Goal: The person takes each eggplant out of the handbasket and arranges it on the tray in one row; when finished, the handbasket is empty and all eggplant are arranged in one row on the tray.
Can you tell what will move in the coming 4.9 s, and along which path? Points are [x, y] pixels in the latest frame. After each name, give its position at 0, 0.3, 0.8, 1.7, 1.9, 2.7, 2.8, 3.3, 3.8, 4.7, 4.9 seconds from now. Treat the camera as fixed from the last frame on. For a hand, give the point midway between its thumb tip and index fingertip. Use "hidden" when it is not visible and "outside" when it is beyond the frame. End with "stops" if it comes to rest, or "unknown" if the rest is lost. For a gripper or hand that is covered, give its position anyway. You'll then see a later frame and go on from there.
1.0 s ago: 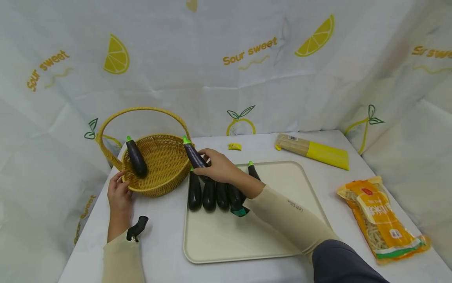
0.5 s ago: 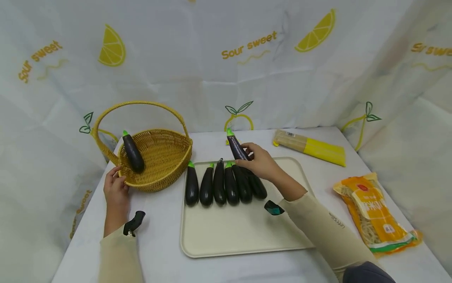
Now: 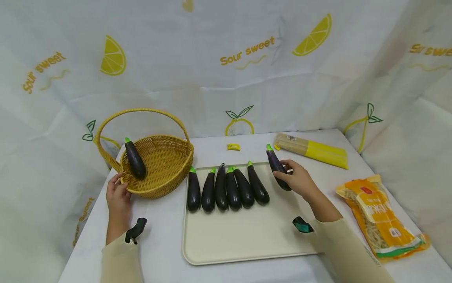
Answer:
dark purple eggplant with green stem: [278, 168] [276, 177] [271, 182] stops
dark purple eggplant with green stem: [136, 160] [136, 160] [136, 160] [136, 160] [136, 160] [135, 157] [133, 159] [145, 160] [167, 161] [254, 156] [269, 160]
right hand: [281, 167] [280, 175] [276, 179] [179, 160] [157, 162] [137, 167] [138, 169] [149, 163] [174, 165] [260, 158] [276, 161]

